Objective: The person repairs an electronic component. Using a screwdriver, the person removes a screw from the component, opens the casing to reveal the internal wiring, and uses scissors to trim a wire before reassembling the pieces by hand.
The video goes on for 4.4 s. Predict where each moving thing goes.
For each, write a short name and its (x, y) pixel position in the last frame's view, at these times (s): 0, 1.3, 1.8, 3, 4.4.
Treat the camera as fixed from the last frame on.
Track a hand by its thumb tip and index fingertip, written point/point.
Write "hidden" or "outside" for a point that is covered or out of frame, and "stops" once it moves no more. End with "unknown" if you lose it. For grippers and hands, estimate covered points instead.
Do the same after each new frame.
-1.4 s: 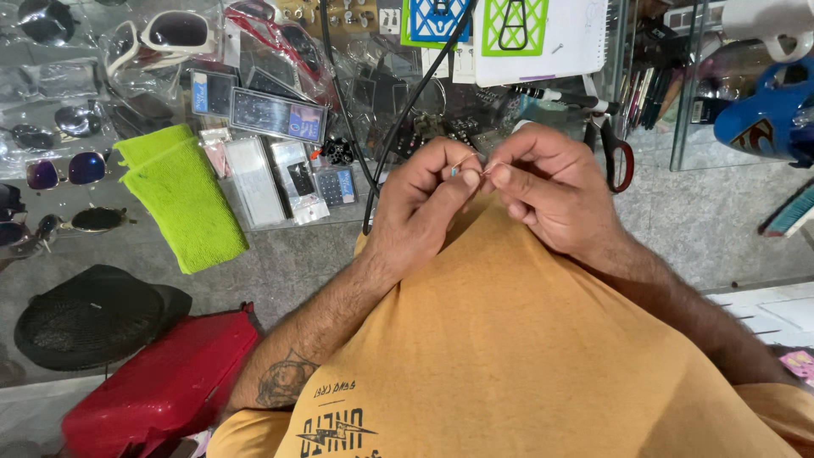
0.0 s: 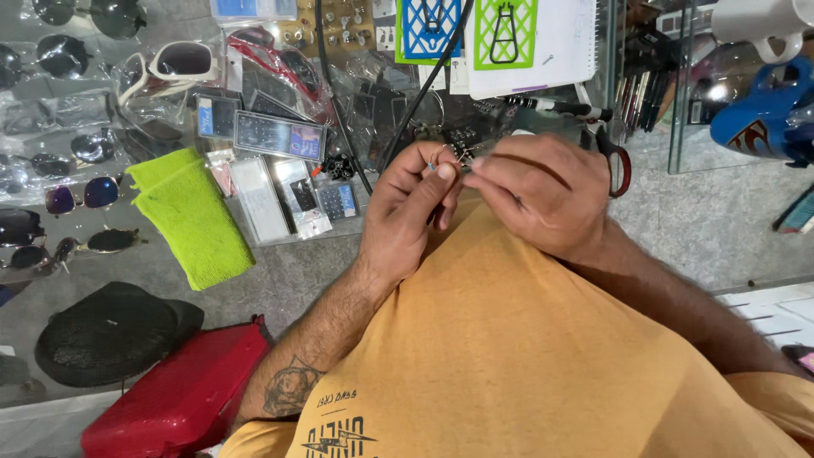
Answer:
black cable with red and blue wire ends: (401, 130) (406, 118) (406, 120) (415, 112) (427, 113)
scissors with black and red handles: (605, 140) (605, 140) (605, 140) (605, 140) (626, 168)
left hand: (448, 168)/(455, 165) (450, 168)/(456, 167) (455, 173)/(460, 170) (460, 178)/(459, 175) (462, 185)/(464, 187)
right hand: (467, 168)/(472, 164) (493, 170)/(515, 158) (471, 170)/(474, 168) (478, 168)/(471, 189) (621, 191)/(650, 177)

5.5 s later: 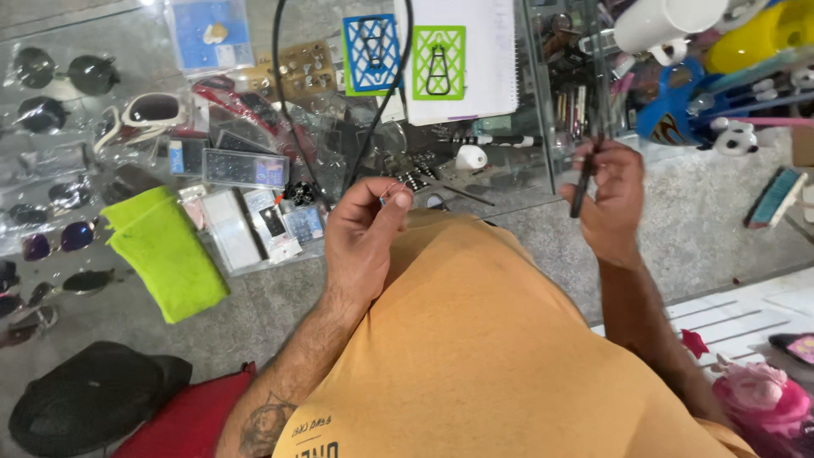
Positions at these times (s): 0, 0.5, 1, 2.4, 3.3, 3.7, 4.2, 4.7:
black cable with red and blue wire ends: (369, 137) (343, 158) (342, 157) (345, 147) (338, 160) (339, 161) (340, 164) (347, 152)
scissors with black and red handles: (588, 165) (441, 202) (413, 198) (429, 188) (438, 202) (436, 205) (490, 137) (449, 177)
left hand: (405, 197)/(408, 194) (392, 190)/(399, 185) (397, 197)/(402, 193) (397, 191)/(402, 183) (413, 211)/(416, 206) (415, 216)/(417, 213) (419, 209)/(428, 197) (400, 199)/(409, 189)
right hand: (556, 184)/(599, 159) (447, 242)/(456, 168) (419, 212)/(431, 157) (439, 188)/(438, 156) (447, 243)/(440, 166) (444, 243)/(440, 175) (471, 204)/(473, 130) (448, 220)/(444, 146)

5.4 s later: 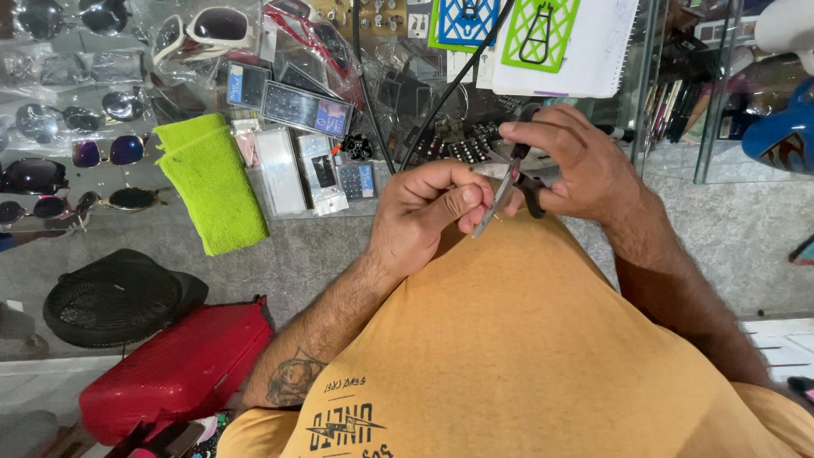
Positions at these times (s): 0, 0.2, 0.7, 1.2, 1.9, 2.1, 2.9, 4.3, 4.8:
black cable with red and blue wire ends: (431, 117) (431, 115) (433, 112) (432, 111) (426, 120) (426, 120) (441, 103) (401, 149) (404, 132)
scissors with black and red handles: (514, 176) (515, 174) (515, 178) (532, 172) (526, 180) (525, 183) (709, 82) (598, 31) (598, 31)
left hand: (479, 189)/(489, 198) (483, 186)/(493, 191) (488, 182)/(494, 181) (485, 177)/(494, 175) (489, 187)/(499, 187) (491, 189)/(500, 182) (480, 171)/(489, 161) (469, 246)/(468, 227) (466, 230)/(460, 210)
right hand: (499, 204)/(504, 124) (500, 199)/(508, 125) (499, 202)/(503, 139) (506, 195)/(519, 137) (521, 201)/(519, 142) (516, 210)/(518, 149) (669, 117)/(706, 96) unknown

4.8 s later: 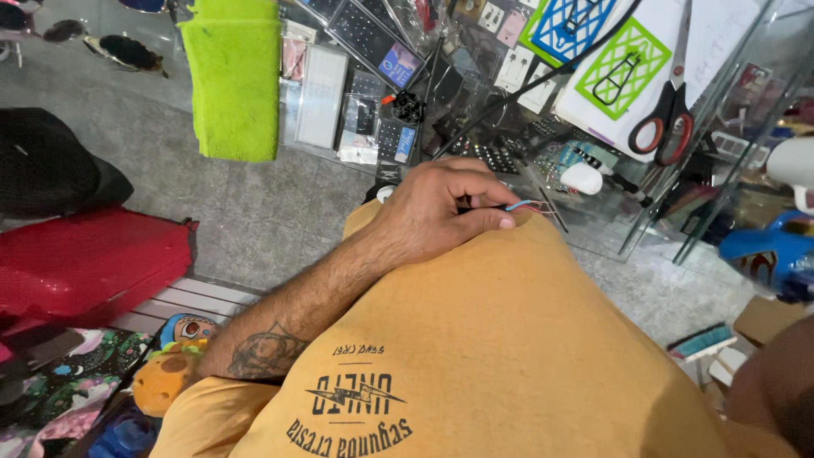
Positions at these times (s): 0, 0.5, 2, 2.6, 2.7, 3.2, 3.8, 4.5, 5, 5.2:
black cable with red and blue wire ends: (499, 106) (504, 96) (475, 122) (508, 102) (522, 92) (556, 92) (537, 107) (520, 107) (528, 93) (522, 94)
small black electrical socket component: (407, 107) (407, 107) (391, 104) (401, 103) (406, 103) (433, 163) (452, 196) (452, 197) (458, 215) (457, 217)
left hand: (518, 227)/(518, 205) (496, 190)/(490, 167) (372, 131)/(375, 69) (440, 123)/(385, 85) (439, 124)/(394, 85) (453, 187)/(443, 139) (456, 228)/(461, 184) (468, 223)/(477, 175) (453, 242)/(483, 191) (455, 243)/(481, 193)

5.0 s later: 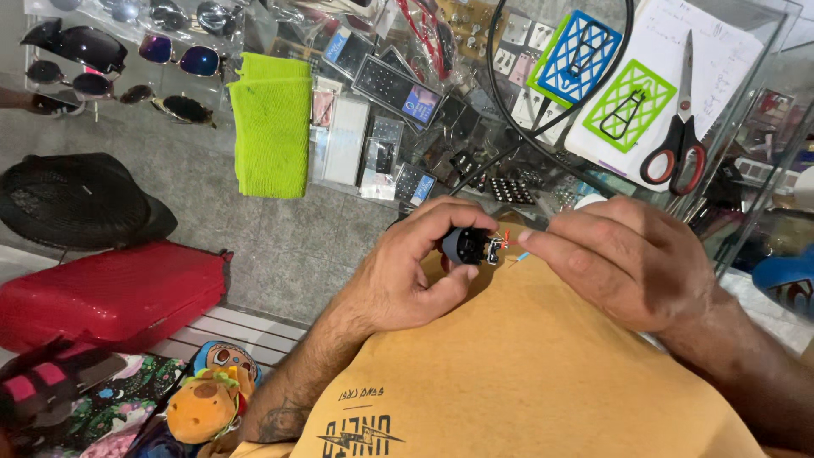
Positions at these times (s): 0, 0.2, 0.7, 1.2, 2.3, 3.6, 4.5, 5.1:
black cable with red and blue wire ends: (527, 137) (522, 138) (523, 139) (519, 144) (488, 170) (495, 164) stops
small black electrical socket component: (472, 246) (469, 248) (471, 253) (471, 255) (427, 250) (451, 247) (460, 256) (463, 256)
left hand: (465, 271)/(490, 224) (467, 272)/(488, 226) (471, 279)/(489, 231) (477, 279)/(490, 233) (486, 245)/(461, 242) (495, 279)/(476, 227) (500, 280)/(482, 231) (495, 270)/(483, 229)
right hand: (559, 252)/(528, 231) (550, 255)/(519, 240) (555, 263)/(519, 245) (542, 266)/(504, 251) (529, 259)/(521, 257) (506, 257)/(500, 248) (501, 247)/(495, 244) (501, 242)/(494, 240)

